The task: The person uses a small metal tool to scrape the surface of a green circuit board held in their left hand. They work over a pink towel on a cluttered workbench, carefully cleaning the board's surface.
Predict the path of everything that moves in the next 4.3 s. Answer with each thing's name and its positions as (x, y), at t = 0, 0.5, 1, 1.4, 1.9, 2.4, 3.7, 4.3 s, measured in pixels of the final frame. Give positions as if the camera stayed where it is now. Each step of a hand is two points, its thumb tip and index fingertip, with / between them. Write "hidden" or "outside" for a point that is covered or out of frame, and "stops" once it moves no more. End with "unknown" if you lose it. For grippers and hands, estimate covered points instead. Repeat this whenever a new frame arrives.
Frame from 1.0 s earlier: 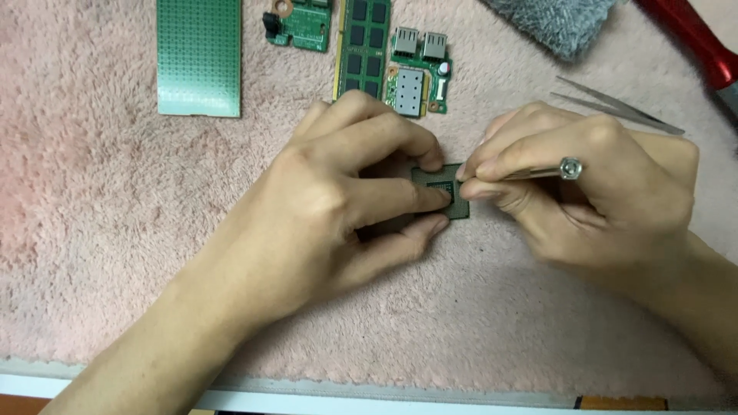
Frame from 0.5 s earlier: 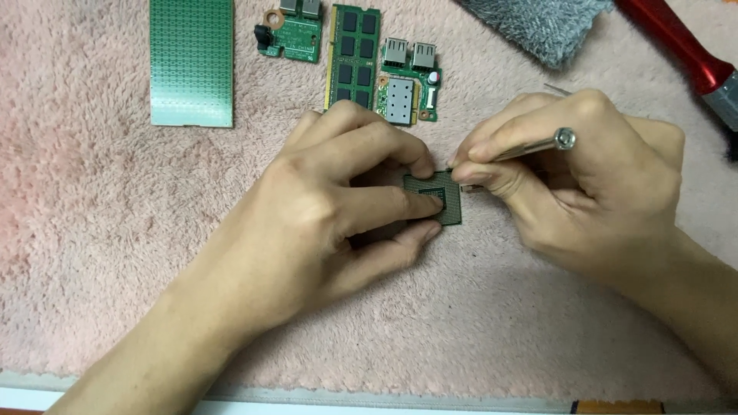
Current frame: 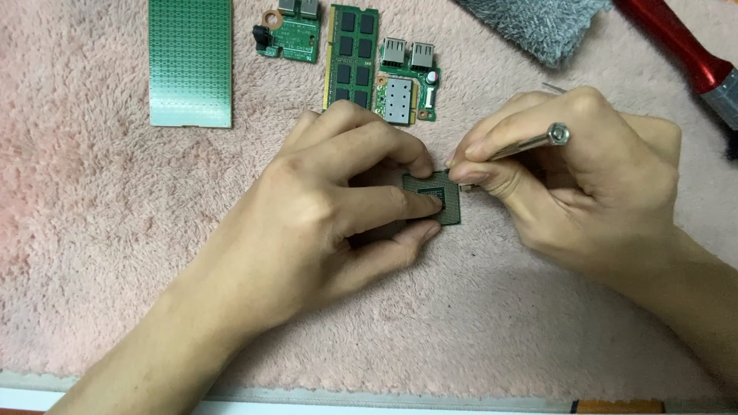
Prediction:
small silver metal tool: (513, 149) (511, 145) (509, 158) (509, 236) (515, 230) (510, 217) (511, 143) (506, 148)
right hand: (440, 164)/(477, 146) (440, 167)/(476, 146) (436, 176)/(474, 155) (450, 250)/(478, 227) (443, 245)/(461, 234) (444, 224)/(477, 208) (438, 156)/(472, 146) (434, 169)/(474, 146)

